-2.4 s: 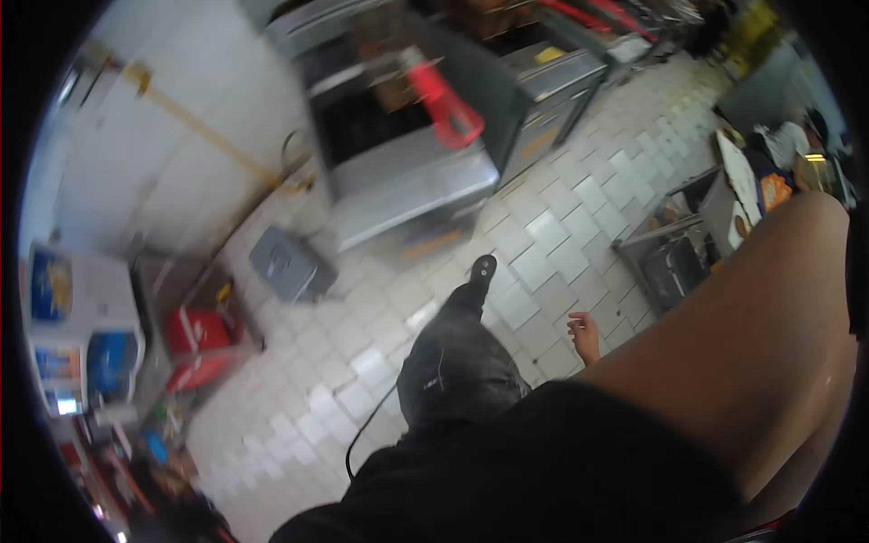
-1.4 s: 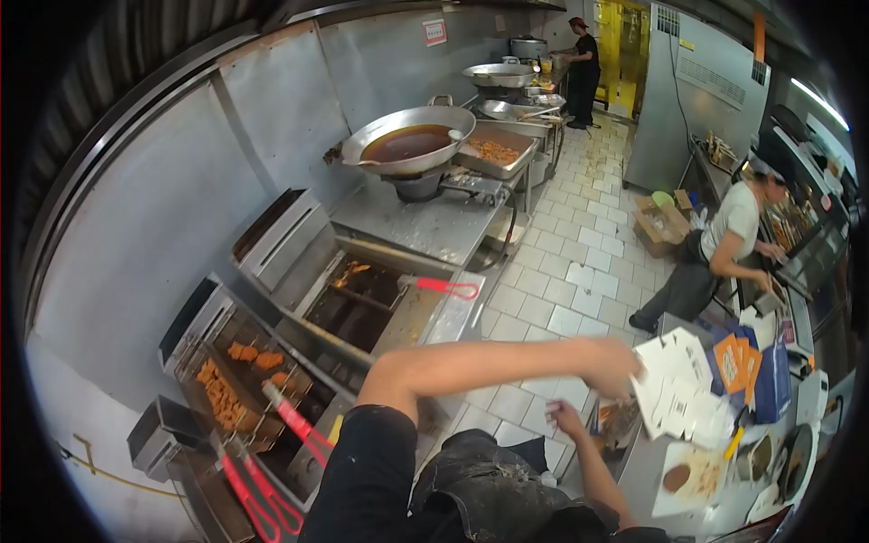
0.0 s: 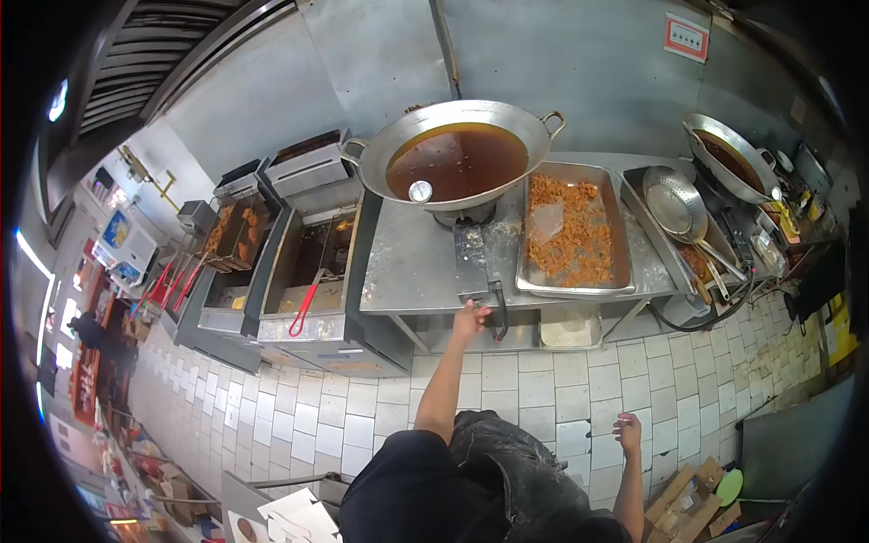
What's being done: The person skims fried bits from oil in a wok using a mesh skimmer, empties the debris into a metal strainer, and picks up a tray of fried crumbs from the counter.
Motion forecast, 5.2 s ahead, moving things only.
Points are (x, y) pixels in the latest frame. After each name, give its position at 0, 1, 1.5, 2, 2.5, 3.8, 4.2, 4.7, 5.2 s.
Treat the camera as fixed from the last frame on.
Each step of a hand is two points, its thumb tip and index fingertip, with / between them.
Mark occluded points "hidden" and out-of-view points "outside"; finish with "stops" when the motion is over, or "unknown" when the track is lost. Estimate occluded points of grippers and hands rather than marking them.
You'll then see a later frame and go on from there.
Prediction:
gas burner control knob: (475, 303) (471, 301) (474, 302) (467, 306) (454, 315) (475, 303) (477, 301) (483, 296) (465, 308)
left hand: (475, 302)/(483, 313) (467, 305)/(479, 307) (467, 300)/(482, 305) (461, 305)/(475, 308) (450, 309)/(456, 314) (472, 292)/(481, 299) (479, 298)/(474, 301) (484, 294)/(485, 304) (461, 308)/(472, 306)
right hand: (620, 426)/(620, 418) (611, 427)/(610, 421) (650, 418)/(649, 417) (672, 387)/(670, 385) (751, 295)/(748, 293) (742, 279)/(740, 281) (745, 274)/(741, 276) stops

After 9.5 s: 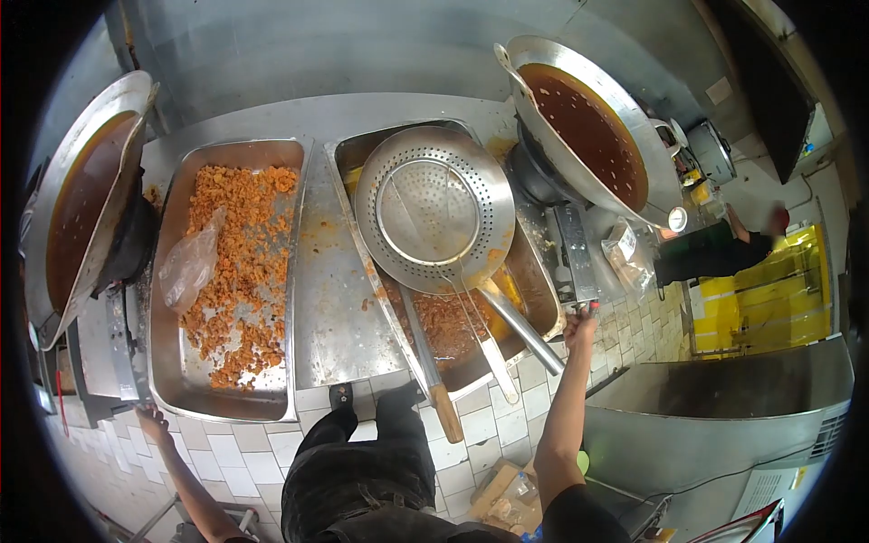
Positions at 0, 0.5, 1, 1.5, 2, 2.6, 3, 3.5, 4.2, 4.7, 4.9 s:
left hand: (135, 406)/(146, 405) (135, 406)/(147, 405) (136, 406)/(147, 407) (146, 405)/(147, 399) (133, 406)/(149, 408) (136, 404)/(143, 402) (185, 419)/(194, 421) (303, 457)/(302, 448) (380, 487)/(375, 475) (355, 472)/(354, 470) (344, 461)/(342, 457)
right hand: (584, 309)/(578, 315) (585, 307)/(577, 311) (585, 307)/(574, 309) (587, 314)/(574, 311) (499, 371)/(497, 373) (459, 425)/(457, 425) (527, 361)/(523, 363) (582, 308)/(584, 310) (489, 424)/(488, 422) (511, 408)/(522, 383) (517, 399)/(526, 375)

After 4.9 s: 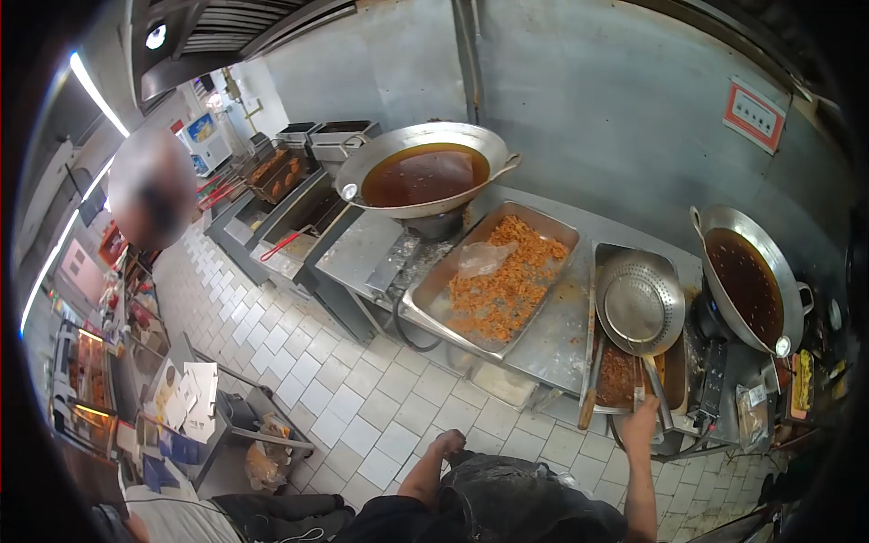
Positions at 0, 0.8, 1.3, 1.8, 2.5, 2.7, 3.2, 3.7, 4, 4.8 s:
fine mesh skimmer: (634, 307) (745, 291) (742, 309) (737, 274) (753, 254) (754, 252) (761, 234) (769, 228) (770, 223) (785, 198)
left hand: (461, 449)/(460, 447) (458, 460)/(458, 455) (465, 479)/(463, 469) (480, 484)/(477, 472) (481, 481)/(478, 469) (486, 491)/(475, 480) (494, 486)/(490, 478) (499, 477)/(496, 470) (499, 474)/(496, 468) (494, 472)/(492, 468)
right hand: (634, 415)/(647, 399) (837, 284)/(840, 295) (789, 288)/(801, 285) (775, 289)/(775, 288) (772, 299)/(774, 302) (773, 298)/(774, 306) (783, 290)/(784, 299) (793, 285)/(795, 295) (795, 280)/(797, 292) (819, 262)/(821, 274)

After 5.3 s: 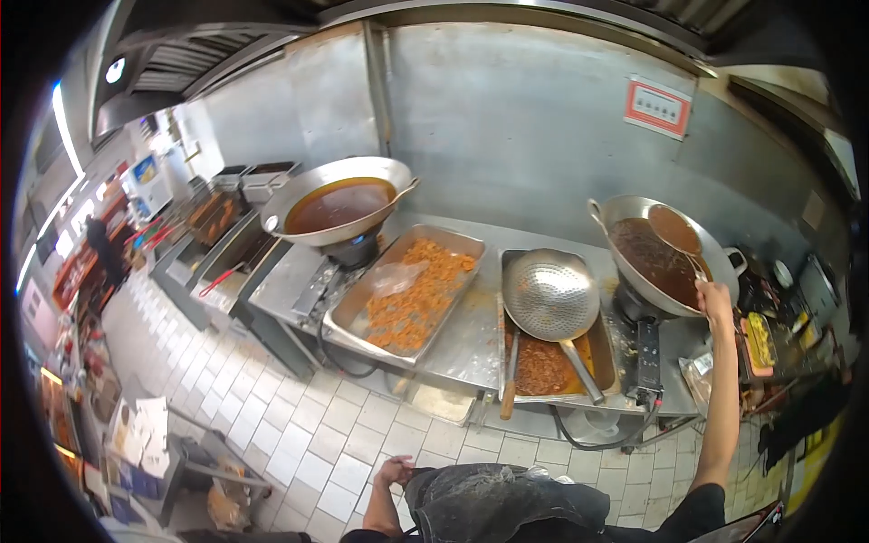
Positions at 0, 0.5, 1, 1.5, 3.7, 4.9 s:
fine mesh skimmer: (673, 229) (689, 215) (663, 241) (653, 254) hidden (672, 218)
left hand: (405, 468)/(410, 457) (395, 383)/(394, 368) (469, 535)/(573, 423) outside/(636, 539) unknown
right hand: (700, 279)/(703, 295) (720, 285)/(724, 300) (706, 306)/(709, 318) (714, 312)/(717, 325) (415, 279)/(416, 283) (680, 281)/(687, 284)

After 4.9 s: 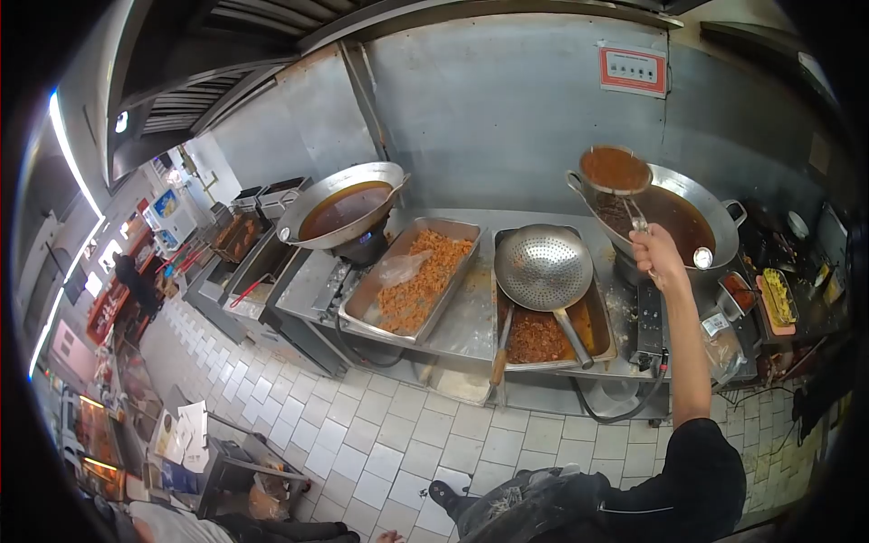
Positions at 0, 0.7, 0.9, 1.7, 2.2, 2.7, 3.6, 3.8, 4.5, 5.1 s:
fine mesh skimmer: (615, 170) (578, 156) (525, 193) (482, 259) (330, 151) (251, 197) (253, 198) (249, 198) (250, 223) (270, 216)
wire fryer basket with red handle: (282, 263) (282, 263) (282, 263) (282, 263) (282, 263) (281, 259) (239, 234) stops
left hand: (393, 531)/(398, 533) (355, 524)/(364, 524) (349, 503)/(352, 503) (320, 479)/(323, 480) (267, 386)/(268, 385) (247, 285)/(247, 291) (203, 248)/(203, 253) (202, 251)/(207, 257) (251, 360)/(257, 361) (254, 383)/(259, 384)
right hand: (636, 231)/(645, 233) (613, 253)/(614, 254) (563, 294)/(566, 293) (517, 309)/(525, 307) (352, 204)/(357, 200) (236, 203)/(241, 189) (232, 209)/(236, 195) (228, 209)/(233, 195) (243, 173)/(249, 171) (276, 192)/(281, 191)

